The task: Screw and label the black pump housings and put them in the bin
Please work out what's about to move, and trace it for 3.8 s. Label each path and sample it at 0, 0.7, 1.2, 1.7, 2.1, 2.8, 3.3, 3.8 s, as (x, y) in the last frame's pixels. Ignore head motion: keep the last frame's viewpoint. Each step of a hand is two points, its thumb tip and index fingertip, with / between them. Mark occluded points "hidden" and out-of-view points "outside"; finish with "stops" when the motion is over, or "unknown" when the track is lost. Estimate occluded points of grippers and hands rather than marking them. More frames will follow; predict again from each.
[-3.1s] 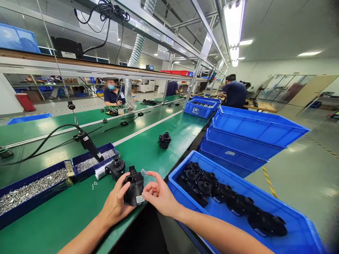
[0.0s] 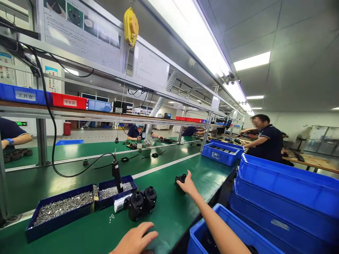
black pump housing: (182, 181) (159, 248) (155, 243) (155, 240) (155, 240) (155, 240) (149, 233) (166, 244)
small white label: hidden (159, 224) (164, 223) outside outside outside outside hidden
left hand: (148, 252)/(156, 234) outside/(152, 219) outside/(154, 225) (148, 251)/(154, 224) (148, 251)/(154, 225) (149, 250)/(154, 226) (145, 247)/(142, 218) (154, 252)/(155, 220)
right hand: (179, 180)/(188, 169) outside/(164, 226) (167, 228)/(166, 226) outside outside outside/(162, 233) outside/(156, 214) (162, 228)/(167, 225)

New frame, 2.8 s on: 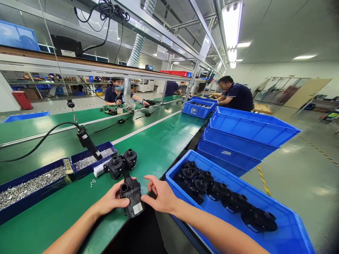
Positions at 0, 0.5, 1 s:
black pump housing: (132, 197) (128, 189) (142, 197)
small white label: (138, 208) (138, 200) hidden
left hand: (128, 203)/(135, 181) (128, 197)/(125, 176) (135, 199)/(134, 178)
right hand: (141, 202)/(143, 184) (137, 210)/(135, 173) (140, 183)/(146, 179)

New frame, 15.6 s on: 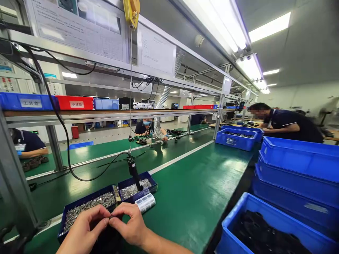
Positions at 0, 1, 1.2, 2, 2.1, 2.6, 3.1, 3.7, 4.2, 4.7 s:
black pump housing: hidden (99, 252) (99, 252) (99, 252) (99, 252) (102, 247) (105, 248) (116, 250) (117, 250) outside
left hand: (113, 218)/(109, 224) (104, 223)/(103, 227) (104, 225)/(104, 227) (107, 246)/(111, 246) (107, 248)/(110, 245) (99, 226)/(106, 219) (96, 231)/(108, 222) (99, 239)/(110, 233) (98, 244)/(110, 235) (113, 218)/(115, 205)
right hand: (108, 222)/(110, 220) (126, 233)/(124, 237) (116, 239)/(113, 224) (111, 233)/(113, 237) (113, 235)/(116, 240) (115, 248)/(112, 253) outside/(109, 224) outside/(113, 233) outside/(113, 233) (112, 230)/(113, 222)

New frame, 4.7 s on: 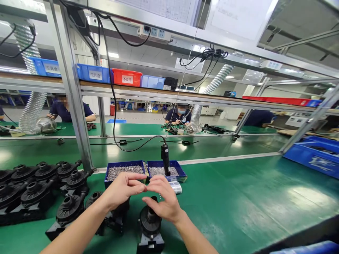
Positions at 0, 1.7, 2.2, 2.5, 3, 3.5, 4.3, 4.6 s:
black pump housing: (118, 216) (124, 199) hidden hidden hidden (123, 212) stops
left hand: (147, 188)/(146, 177) (118, 210)/(126, 201) unknown
right hand: (145, 197)/(146, 191) (147, 183)/(144, 183) (133, 171)/(133, 171) unknown

